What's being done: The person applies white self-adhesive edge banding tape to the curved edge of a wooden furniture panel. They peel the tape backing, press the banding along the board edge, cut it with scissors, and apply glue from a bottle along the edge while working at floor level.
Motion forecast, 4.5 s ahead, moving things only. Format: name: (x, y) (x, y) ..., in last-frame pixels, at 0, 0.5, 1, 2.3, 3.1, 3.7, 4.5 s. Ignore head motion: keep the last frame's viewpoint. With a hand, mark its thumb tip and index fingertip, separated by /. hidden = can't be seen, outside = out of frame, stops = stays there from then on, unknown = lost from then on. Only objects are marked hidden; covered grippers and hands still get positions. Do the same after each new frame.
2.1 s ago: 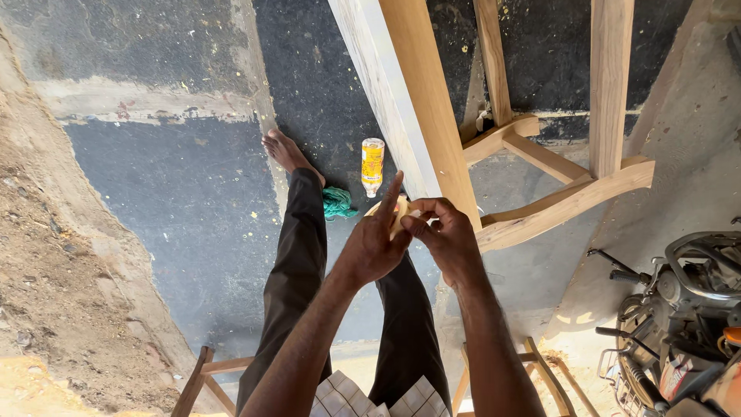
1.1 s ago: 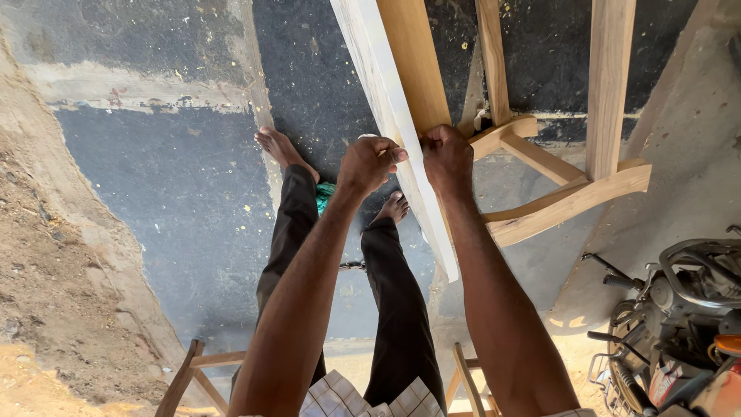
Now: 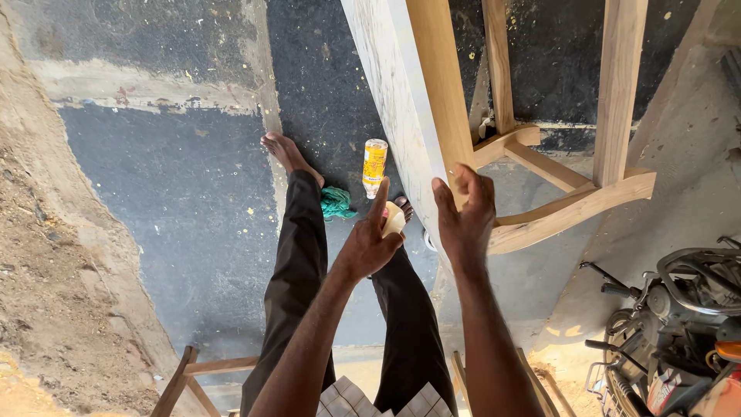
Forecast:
roll of masking tape: (391, 219) (400, 216) (393, 185) (410, 255) (399, 212) (402, 236) (407, 271)
left hand: (395, 236)/(380, 177) (433, 214)/(423, 210) (422, 179)/(415, 182) (431, 265)/(419, 211) (429, 203)/(423, 208) (437, 197)/(434, 207) (418, 287)/(412, 233)
right hand: (429, 182)/(451, 165) (450, 195)/(453, 201) (439, 162)/(439, 167) (436, 254)/(439, 248) (436, 193)/(434, 194) (431, 205)/(447, 194) (431, 274)/(437, 258)

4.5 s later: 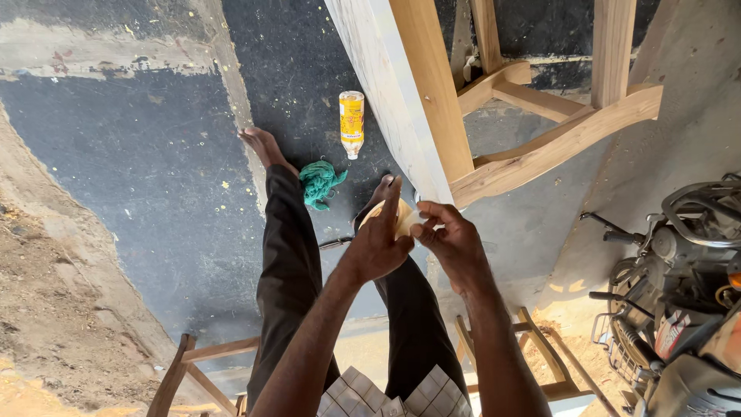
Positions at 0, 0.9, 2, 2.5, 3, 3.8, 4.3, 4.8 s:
roll of masking tape: (391, 221) (386, 174) (395, 221) (403, 225) (392, 196) (404, 221) (403, 176) (403, 176)
white edge banding strip: (441, 197) (441, 197) (441, 197) (441, 197) (441, 197) (441, 197) (446, 223) (443, 231)
left hand: (405, 238)/(394, 178) (416, 166)/(410, 169) (399, 224)/(381, 164) (435, 215)/(426, 209) (419, 191)/(415, 194) (423, 183)/(426, 191) (439, 180)/(408, 164) (438, 181)/(412, 167)
right hand: (418, 221)/(424, 205) (428, 152)/(428, 154) (443, 196)/(464, 174) (452, 202)/(457, 210) (436, 186)/(433, 186) (429, 187)/(447, 181) (455, 225)/(455, 208) (432, 235)/(430, 223)

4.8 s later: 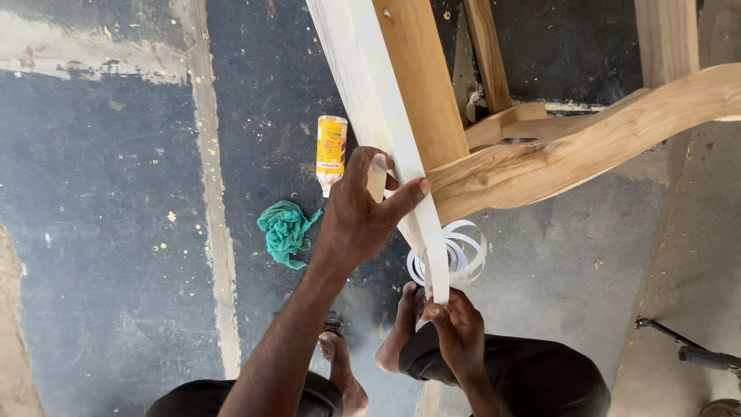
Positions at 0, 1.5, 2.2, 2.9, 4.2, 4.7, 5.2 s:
roll of masking tape: (376, 178) (415, 170) (447, 328) (436, 324) (438, 323) (447, 331) (439, 334)
white edge banding strip: (439, 278) (455, 238) (474, 320) (466, 322) (469, 319) (475, 320) (466, 314)
left hand: (427, 185)/(391, 171) (442, 182)/(421, 158) (449, 345)/(467, 328) (441, 351)/(452, 332) (443, 348)/(457, 330) (452, 356)/(467, 336) (445, 351)/(457, 334)
right hand: (429, 304)/(428, 287) (491, 232)/(478, 210) (382, 284)/(389, 266) (378, 242)/(450, 229) (404, 235)/(461, 219) (411, 240)/(473, 223) (376, 243)/(434, 253)

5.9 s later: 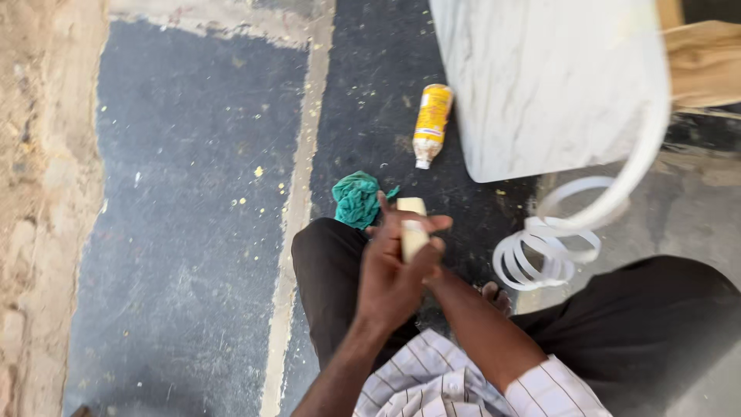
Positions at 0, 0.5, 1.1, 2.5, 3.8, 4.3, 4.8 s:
roll of masking tape: (412, 228) (329, 194) (353, 171) (539, 196) (517, 123) (526, 146) (511, 145)
green cloth rag: (359, 198) (354, 198) (392, 185) (355, 181) stops
left hand: (432, 248)/(429, 231) (351, 180)/(336, 180) (372, 165)/(364, 166) (566, 236)/(595, 122) (592, 81)/(566, 111) (551, 82)/(558, 101) (532, 156)/(527, 119)
right hand: (385, 229)/(386, 207) (362, 225)/(359, 217) (392, 210)/(397, 209) (586, 207)/(582, 187) (606, 73)/(604, 66) (590, 67)/(624, 60) (682, 97)/(690, 70)

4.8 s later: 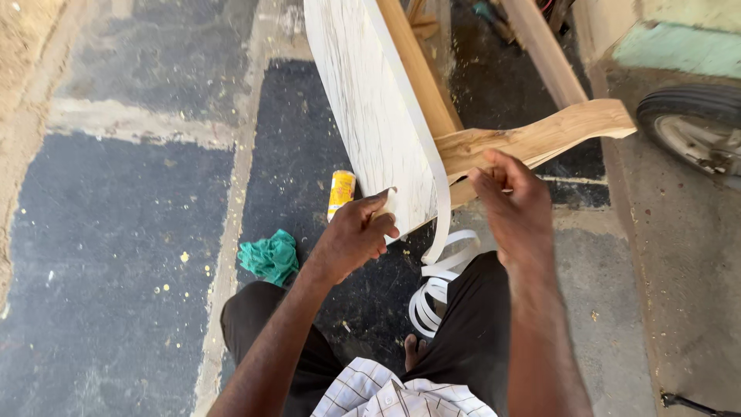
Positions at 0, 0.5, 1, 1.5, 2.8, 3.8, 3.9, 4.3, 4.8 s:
roll of masking tape: (377, 213) (391, 245) (386, 226) (390, 245) (403, 282) (371, 229) (371, 227) (371, 221) (352, 277)
left hand: (390, 220)/(388, 194) (430, 254)/(418, 242) (420, 215)/(414, 224) (415, 232)/(412, 241) (453, 298)/(426, 234) (415, 232)/(413, 237) (414, 234)/(415, 236) (414, 232)/(414, 230) (382, 226)/(388, 232)
right hand: (459, 173)/(470, 156) (446, 233)/(452, 234) (439, 203)/(442, 213) (424, 216)/(421, 219) (442, 285)/(448, 287) (429, 233)/(438, 230) (429, 233)/(435, 229) (444, 214)/(435, 224) (437, 197)/(460, 202)

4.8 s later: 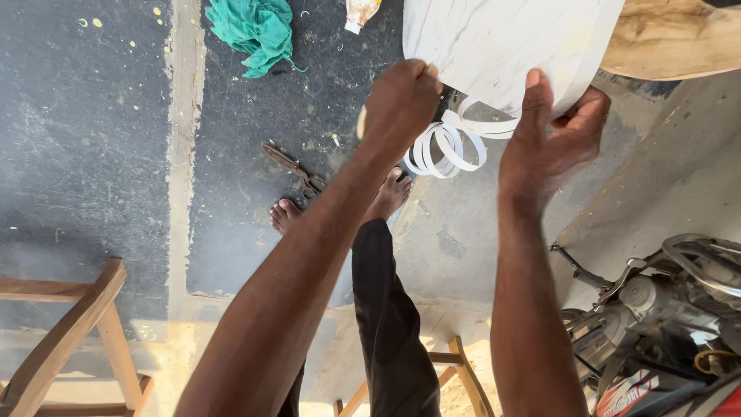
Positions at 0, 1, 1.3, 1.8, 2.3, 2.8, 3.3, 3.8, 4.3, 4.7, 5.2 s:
roll of masking tape: (370, 118) (434, 123) (458, 97) (469, 41) (468, 43) (387, 83) (449, 148) (441, 116) (472, 55) (470, 70) (375, 55)
left hand: (435, 68)/(436, 75) (484, 168)/(470, 150) (508, 128)/(497, 109) (501, 99)/(493, 74) (514, 91)/(501, 72) (425, 48)/(424, 60) (446, 168)/(473, 82) (503, 153)/(481, 141) (543, 77)/(512, 73) (534, 69)/(504, 73) (408, 11)/(407, 27)
right hand: (535, 80)/(556, 96) (527, 158)/(528, 158) (551, 101)/(544, 101) (536, 80)/(531, 81) (534, 96)/(531, 74) (515, 68)/(531, 79) (495, 169)/(506, 137) (540, 146)/(540, 146) (566, 57)/(573, 46) (549, 57)/(535, 52) (535, 46)/(563, 52)

